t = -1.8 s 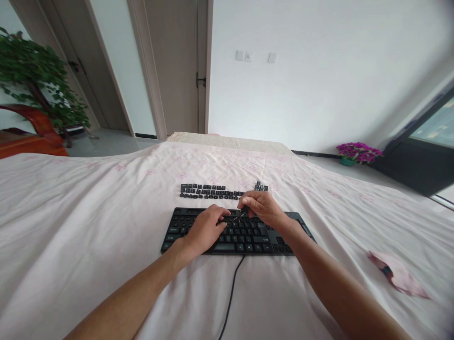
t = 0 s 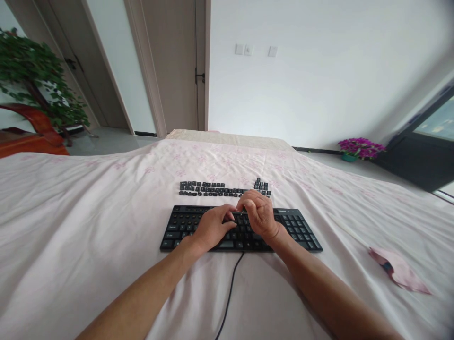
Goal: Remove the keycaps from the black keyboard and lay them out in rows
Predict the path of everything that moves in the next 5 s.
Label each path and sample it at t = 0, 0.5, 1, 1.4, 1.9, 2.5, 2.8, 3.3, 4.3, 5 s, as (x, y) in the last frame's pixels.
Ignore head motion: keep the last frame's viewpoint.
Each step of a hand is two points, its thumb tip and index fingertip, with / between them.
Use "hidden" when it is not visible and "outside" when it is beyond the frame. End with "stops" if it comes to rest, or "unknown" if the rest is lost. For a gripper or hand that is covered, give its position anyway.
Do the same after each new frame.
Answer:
wire keycap puller: (240, 213) (231, 208) (228, 210) hidden hidden hidden (251, 210) hidden hidden (239, 215)
black keycap: hidden (226, 210) (225, 211) (230, 183) stops
left hand: (234, 223)/(238, 213) (228, 217)/(226, 193) (225, 217)/(223, 193) (222, 213)/(224, 195) (221, 214)/(227, 200) (222, 214)/(229, 202) (230, 220)/(237, 212) (237, 223)/(239, 222) (245, 217)/(244, 226) (228, 210)/(235, 208)
right hand: (245, 197)/(238, 209) (230, 210)/(228, 212) (233, 213)/(230, 213) (233, 182)/(232, 182) (230, 184)/(230, 183) (238, 172)/(234, 183) (248, 194)/(242, 201) (239, 213)/(239, 220) (249, 209)/(247, 225) (238, 227)/(245, 229)

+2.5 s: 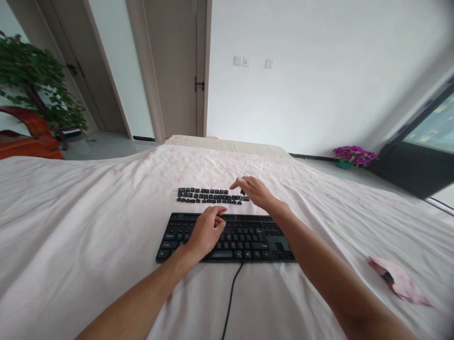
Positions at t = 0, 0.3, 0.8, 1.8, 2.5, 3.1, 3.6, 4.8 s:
wire keycap puller: hidden (250, 219) hidden hidden (239, 224) (245, 218) hidden hidden
black keycap: hidden hidden hidden hidden hidden (237, 229) (240, 193) (232, 192)
left hand: (221, 222)/(228, 210) (229, 229)/(236, 221) (236, 232)/(238, 231) (244, 226)/(243, 235) (227, 219)/(235, 217) (228, 222)/(235, 221) stops
right hand: (237, 180)/(233, 191) (247, 203)/(241, 209) (238, 222)/(238, 229) (249, 218)/(246, 234) (237, 236)/(245, 238) (243, 233)/(238, 232) (245, 193)/(242, 193) (234, 190)/(232, 190)

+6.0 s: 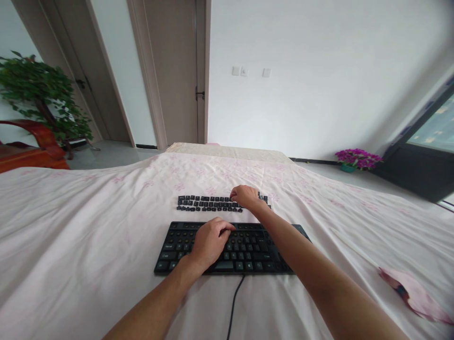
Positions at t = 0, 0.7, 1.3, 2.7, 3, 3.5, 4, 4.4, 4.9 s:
wire keycap puller: hidden (248, 230) (253, 237) (245, 238) (244, 238) (244, 237) (244, 235) hidden hidden
black keycap: (231, 199) (234, 219) (234, 225) (231, 227) (231, 228) (232, 230) (233, 228) (238, 200) (231, 199)
left hand: (228, 231)/(236, 231) (234, 222)/(232, 216) (232, 227)/(228, 223) (235, 231)/(234, 225) (233, 232)/(232, 226) (233, 233)/(234, 226) (231, 232)/(233, 225) (223, 231)/(228, 220) (223, 231)/(226, 227)
right hand: (233, 198)/(233, 197) (242, 223)/(238, 222) (242, 229)/(240, 229) (237, 236)/(235, 236) (236, 237)/(235, 238) (236, 235)/(236, 239) (235, 228)/(237, 233) (242, 199)/(242, 202) (234, 197)/(234, 197)

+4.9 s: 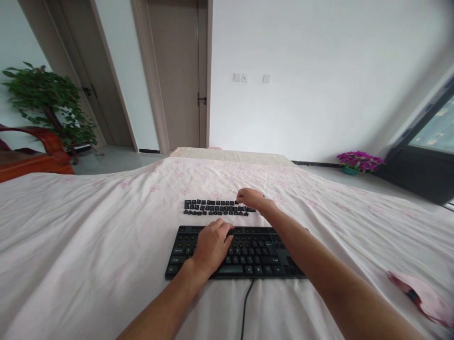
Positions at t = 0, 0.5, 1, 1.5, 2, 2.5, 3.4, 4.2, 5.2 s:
wire keycap puller: hidden hidden hidden (270, 232) (263, 237) hidden hidden (267, 214) hidden
left hand: (231, 236)/(234, 231) (231, 235)/(234, 232) (231, 235)/(234, 234) (236, 240)/(240, 239) (247, 246)/(251, 240) (250, 245)/(252, 242) (261, 244)/(257, 245) (250, 246)/(253, 221) (247, 235)/(245, 218)
right hand: (240, 201)/(239, 201) (239, 202)/(239, 202) (239, 198)/(240, 199) (261, 207)/(256, 220) (259, 225)/(257, 237) (255, 235)/(255, 243) (267, 223)/(265, 242) (263, 216)/(257, 219) (256, 210)/(253, 210)

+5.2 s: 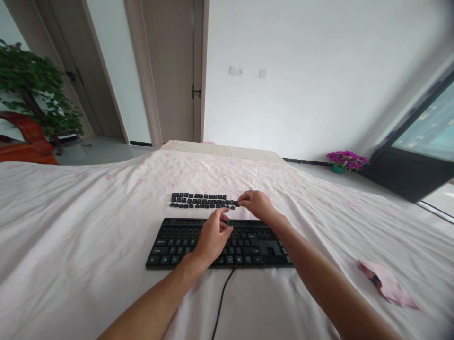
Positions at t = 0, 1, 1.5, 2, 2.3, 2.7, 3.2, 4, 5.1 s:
wire keycap puller: hidden hidden (252, 202) (249, 229) hidden hidden hidden (245, 221) hidden
black keycap: hidden hidden hidden hidden hidden hidden hidden (239, 225) (234, 197)
left hand: (230, 227)/(230, 211) (228, 229)/(234, 217) (229, 230)/(235, 220) (234, 235)/(241, 229) (237, 236)/(242, 234) (247, 238)/(243, 234) (247, 232)/(247, 240) (236, 230)/(233, 208) (235, 227)/(241, 222)
right hand: (241, 203)/(239, 203) (232, 197)/(231, 195) (245, 188)/(241, 202) (247, 219)/(246, 227) (243, 225)/(243, 234) (244, 221)/(244, 234) (252, 215)/(252, 235) (241, 225)/(239, 224) (237, 197)/(236, 196)

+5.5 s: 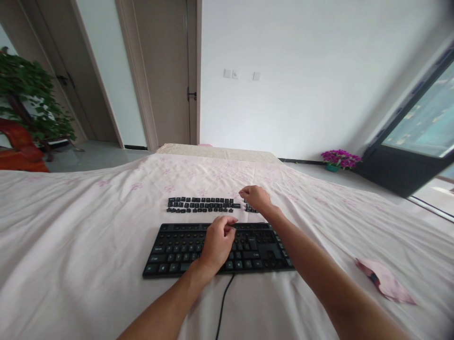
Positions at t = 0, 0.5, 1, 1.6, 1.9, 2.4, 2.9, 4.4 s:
black keyboard: (226, 248) (225, 245) (217, 246) stops
wire keycap puller: hidden hidden hidden (248, 238) (247, 239) (247, 244) (247, 242) (250, 224)
right hand: (243, 194)/(242, 195) (289, 227)/(292, 233) unknown

